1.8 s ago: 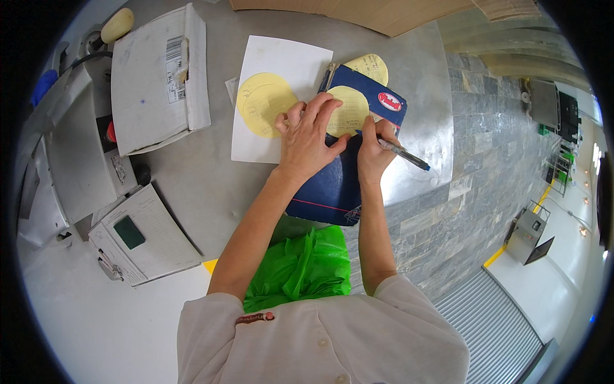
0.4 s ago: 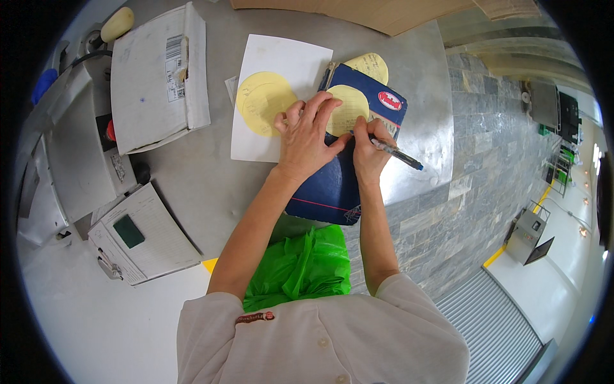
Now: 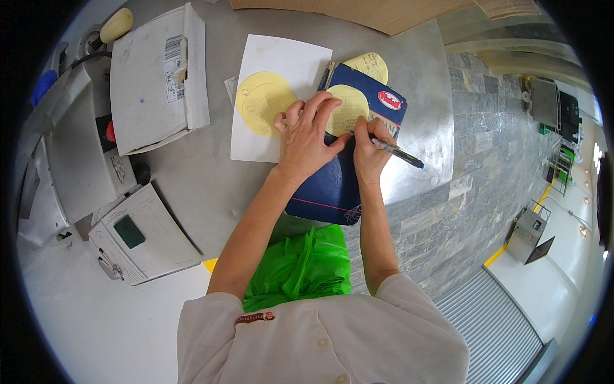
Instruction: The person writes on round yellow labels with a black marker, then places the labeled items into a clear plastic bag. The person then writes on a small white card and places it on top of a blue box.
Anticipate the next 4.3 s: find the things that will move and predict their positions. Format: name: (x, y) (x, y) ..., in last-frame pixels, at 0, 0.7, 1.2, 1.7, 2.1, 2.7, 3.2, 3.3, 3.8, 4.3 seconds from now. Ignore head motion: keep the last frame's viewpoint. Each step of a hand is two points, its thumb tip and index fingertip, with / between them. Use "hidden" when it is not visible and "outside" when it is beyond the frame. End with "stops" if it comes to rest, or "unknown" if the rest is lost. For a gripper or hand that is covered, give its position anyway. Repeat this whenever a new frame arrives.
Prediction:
pen with black cap and blue grip: (395, 152) (420, 131) (377, 101) (380, 114) stops
round yellow label: (345, 109) (344, 111) (338, 109) (275, 107) (261, 107) (423, 109) (448, 93) (458, 83) (426, 99) (366, 133)
round yellow label: (266, 103) (266, 103) (275, 101) (265, 99) (266, 119) (437, 97) (464, 87) (473, 77) hidden hidden
bundle of clear plastic bags: hidden hidden hidden hidden hidden outside hidden hidden (408, 81) (327, 125)
left hand: (340, 140)/(339, 105) (341, 132)/(334, 103) (274, 116)/(254, 85) (261, 111)/(250, 83) (243, 120)/(240, 105) outside unknown
right hand: (358, 118)/(362, 134) (391, 108)/(387, 122) (340, 114)/(354, 89) (280, 111)/(276, 98) (271, 111)/(261, 93) (434, 106)/(429, 100) (456, 94)/(453, 88) (468, 86)/(462, 79) (427, 95)/(410, 94) (359, 127)/(353, 121)

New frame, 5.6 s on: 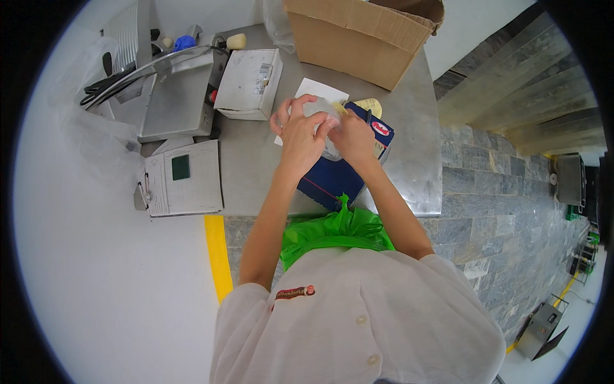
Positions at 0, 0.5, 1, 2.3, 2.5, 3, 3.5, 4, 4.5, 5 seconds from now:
round yellow label: (340, 109) (340, 127) (340, 143) hidden hidden (346, 82) (316, 110) (368, 78) (355, 111) (353, 112)
bundle of clear plastic bags: (321, 123) (312, 127) (318, 117) (301, 117) (319, 126) (298, 124) stops
clear plastic bag: hidden (221, 125) hidden (278, 104) (230, 110) (250, 144) (276, 136) (312, 137) (301, 145) (312, 125)
left hand: (332, 123)/(329, 123) (145, 108)/(159, 91) (331, 122)/(321, 119) (287, 94)/(289, 94) (176, 73)/(187, 62) (258, 88)/(272, 88) (267, 88)/(273, 98) (290, 109)/(293, 115) (278, 103)/(277, 111) (285, 120)/(295, 96)
right hand: (330, 128)/(339, 121) (328, 130)/(341, 129) (331, 121)/(336, 128) (314, 121)/(316, 115) (323, 126)/(330, 118) (353, 88)/(351, 84) (317, 109)/(321, 109) (348, 93)/(367, 84) (352, 111)/(354, 110) (358, 117)/(360, 109)

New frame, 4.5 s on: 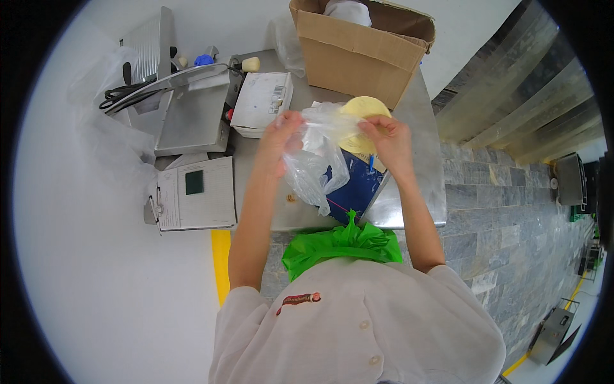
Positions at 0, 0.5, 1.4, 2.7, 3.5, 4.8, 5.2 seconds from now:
round yellow label: (364, 124) (361, 126) (356, 120) (347, 175) stops
bundle of clear plastic bags: (321, 130) (321, 130) (321, 130) (321, 130) (321, 130) (338, 124) (333, 128)
clear plastic bag: (317, 156) (326, 138) (354, 115) (322, 194) (347, 169) (355, 172) (355, 172)
left hand: (296, 116)/(295, 124) (300, 135)/(309, 113) (360, 183)/(377, 170) (324, 154)/(320, 138) (260, 145)/(271, 132) (348, 132)/(343, 126) (348, 132)/(337, 118)
right hand: (361, 124)/(362, 124) (366, 131)/(367, 124) (353, 134)/(360, 108) (337, 166)/(340, 160) (375, 125)/(374, 122) (363, 130)/(361, 129) (365, 128)/(364, 127)

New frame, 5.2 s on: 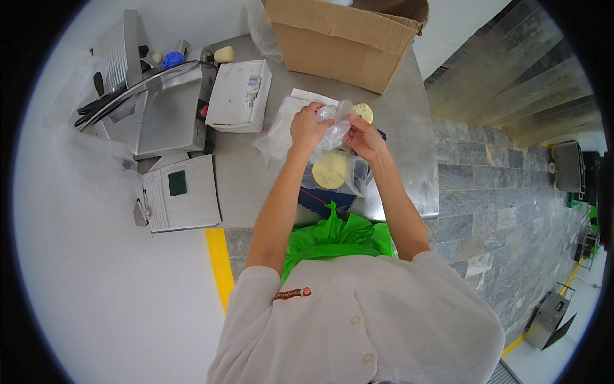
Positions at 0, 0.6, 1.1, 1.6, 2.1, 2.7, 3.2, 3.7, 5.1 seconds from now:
round yellow label: (329, 170) (329, 170) (329, 170) (329, 170) (329, 170) (326, 176) (299, 177) (297, 146) (511, 62)
bundle of clear plastic bags: (312, 123) (297, 124) (294, 122) (294, 122) (294, 122) (294, 122) (294, 122) (294, 122) outside
clear plastic bag: (336, 173) (336, 173) (336, 173) (336, 173) (336, 173) (325, 175) (299, 185) (296, 151) (505, 61)
clear plastic bag: hidden (409, 108) (350, 213) (286, 159) (277, 180) (285, 173) (289, 169) (311, 173) (503, 58)
left hand: (332, 122)/(320, 107) (311, 113)/(306, 100) (257, 142)/(265, 129) (286, 182)/(297, 150) (276, 200)/(278, 174) (272, 179)/(273, 154) (317, 193)/(332, 163) (356, 233)/(377, 213) outside
right hand: (350, 117)/(349, 116) (468, 109)/(459, 98) (385, 208)/(387, 200) (310, 176)/(307, 170) (288, 201)/(287, 195) (329, 179)/(335, 158) (316, 193)/(311, 176) (302, 154)/(305, 147) (500, 76)/(532, 67)

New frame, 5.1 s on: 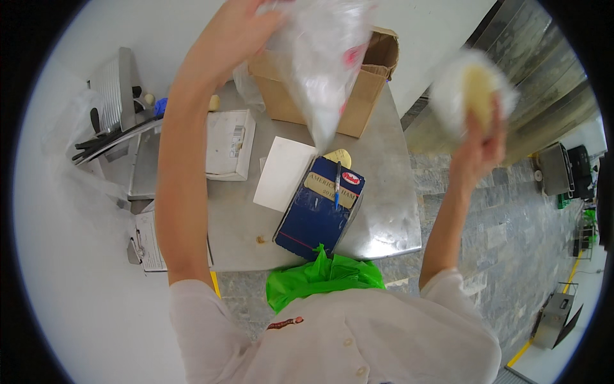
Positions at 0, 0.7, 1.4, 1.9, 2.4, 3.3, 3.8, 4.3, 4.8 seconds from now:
round yellow label: (479, 96) (408, 38) (342, 224) (336, 192) (300, 211) (294, 207) stops
round yellow label: (338, 157) (338, 157) (338, 157) (338, 157) (294, 149) (321, 182) hidden hidden hidden
bundle of clear plastic bags: (321, 58) (381, 50) (375, 48) stops
clear plastic bag: (473, 96) (395, 176) (339, 227) (329, 197) (300, 209) (294, 209) stops
clear plastic bag: (470, 94) (398, 47) (336, 228) (326, 198) (300, 210) (293, 209) stops
small white printed card: hidden hidden (266, 163) (266, 163) (266, 163) (266, 163) (267, 167) (259, 161) (213, 179)
white paper sheet: (284, 173) (284, 173) (284, 173) (284, 173) (284, 173) (292, 159) (287, 161) (281, 156) (269, 173)
left hand: (281, 21)/outside (369, 52)/(368, 47) (304, 222)/(285, 203) (294, 212)/(277, 206) (295, 211)/(281, 196) (273, 185)/(269, 178) (271, 177)/(265, 174) (259, 173)/(252, 166) (193, 171)/(186, 161)
right hand: (469, 112)/(501, 96) (419, 46)/(426, 15) (349, 231)/(346, 216) (343, 198)/(339, 181) (302, 145)/(311, 139) (316, 181)/(315, 175) (287, 184)/(281, 176) (290, 177)/(288, 173) (296, 147)/(307, 157)

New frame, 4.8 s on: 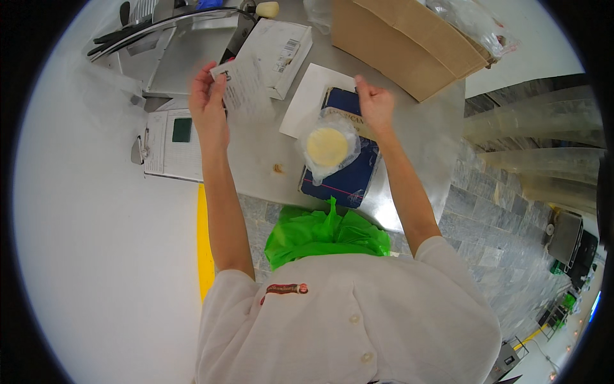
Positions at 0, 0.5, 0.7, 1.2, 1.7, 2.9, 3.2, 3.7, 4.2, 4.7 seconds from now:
pen with black cap and blue grip: (359, 103) (359, 103) (359, 103) (359, 103) (377, 107) (379, 181) (379, 181) (376, 184) (362, 169) (358, 166)
round yellow label: (327, 147) (322, 144) (301, 62) (256, 44) stops
clear plastic bag: (327, 149) (320, 147) (294, 63) (253, 45) stops
clear plastic bag: (327, 149) (320, 148) (293, 63) (254, 45) stops
small white printed card: (245, 89) (229, 144) (222, 136) (248, 84) (326, 132) (347, 131) stops
left hand: (224, 75)/(218, 62) (226, 112)/(231, 104) (223, 105)/(230, 100) (249, 64)/(252, 50) (344, 117)/(351, 108) (334, 149)/(340, 124) (334, 148)/(341, 122) (330, 144)/(334, 141) (330, 146)/(332, 141) (329, 148)/(329, 143)
right hand: (351, 84)/(357, 98) (330, 141)/(339, 128) (308, 62)/(322, 57) (263, 47)/(289, 23) (387, 125)/(392, 119) (388, 161)/(376, 160) (390, 163)/(376, 160) (388, 162)/(380, 158) (348, 140)/(348, 150) (347, 142)/(347, 151)

